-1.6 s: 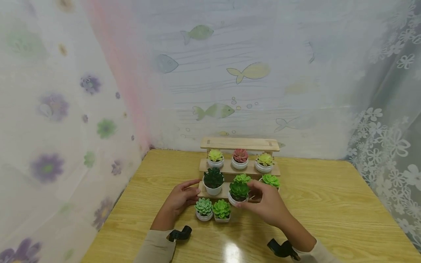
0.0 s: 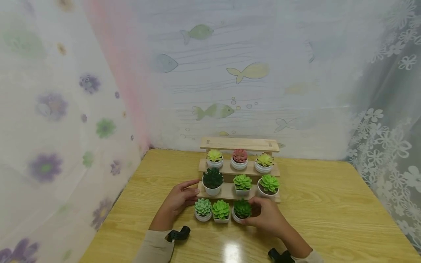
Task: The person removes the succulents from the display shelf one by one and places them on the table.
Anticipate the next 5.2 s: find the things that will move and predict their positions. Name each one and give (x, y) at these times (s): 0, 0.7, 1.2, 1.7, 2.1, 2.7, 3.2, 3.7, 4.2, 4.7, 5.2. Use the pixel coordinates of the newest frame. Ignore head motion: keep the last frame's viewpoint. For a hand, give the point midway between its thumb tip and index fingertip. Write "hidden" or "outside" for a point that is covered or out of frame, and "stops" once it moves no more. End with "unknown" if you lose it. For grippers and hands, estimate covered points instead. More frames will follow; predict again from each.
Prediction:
right hand: (240, 214) (241, 214) (240, 214) (239, 214) (238, 213) (238, 211) (242, 205) (247, 193) (264, 171) (270, 163) (267, 164)

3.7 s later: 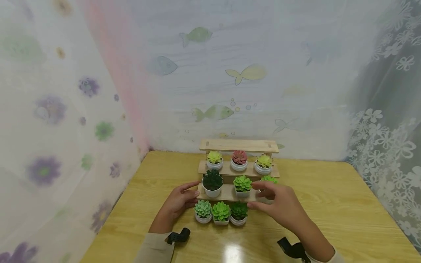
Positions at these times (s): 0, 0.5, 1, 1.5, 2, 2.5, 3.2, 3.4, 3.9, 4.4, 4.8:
right hand: (247, 195) (264, 172) (270, 164) (267, 165) (263, 163) (262, 163) (262, 163) (263, 163) (263, 161) (266, 158) (269, 160)

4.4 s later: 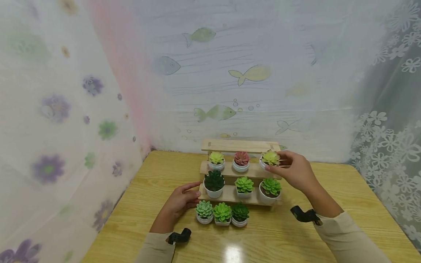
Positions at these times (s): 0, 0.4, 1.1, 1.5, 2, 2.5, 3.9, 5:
yellow-green succulent in round white pot: (270, 161) (273, 164) (274, 175) (272, 183) (271, 191) (270, 201) (264, 215) (259, 217)
right hand: (268, 160) (271, 162) (273, 172) (272, 181) (270, 189) (268, 198) (263, 213) (258, 217)

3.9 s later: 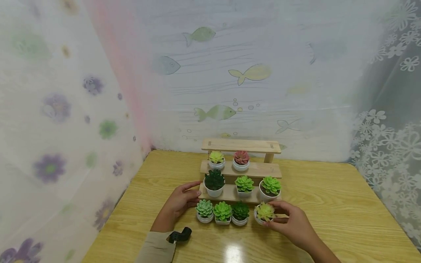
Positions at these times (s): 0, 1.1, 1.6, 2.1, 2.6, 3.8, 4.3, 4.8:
right hand: (263, 212) (258, 215) (258, 215) (259, 215) (263, 210) (249, 171) (246, 163) (243, 162)

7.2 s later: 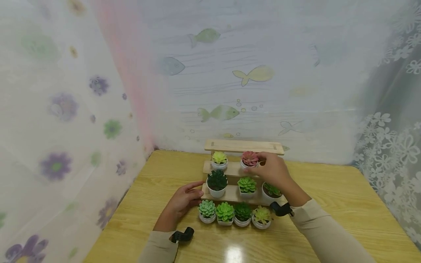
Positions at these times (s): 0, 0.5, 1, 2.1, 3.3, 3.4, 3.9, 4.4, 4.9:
pink succulent in round white pot: (249, 161) (252, 163) (261, 172) (277, 192) (286, 214) (286, 216) (285, 218) stops
right hand: (246, 164) (249, 165) (257, 175) (274, 193) (287, 215) (287, 217) (285, 219) stops

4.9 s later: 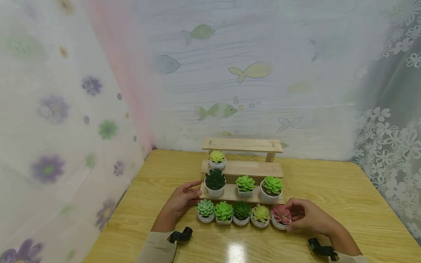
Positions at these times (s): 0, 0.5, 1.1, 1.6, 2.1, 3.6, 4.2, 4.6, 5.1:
right hand: (283, 218) (284, 215) (291, 203) (287, 186) (275, 170) (224, 160) (218, 159) (219, 163) (218, 164)

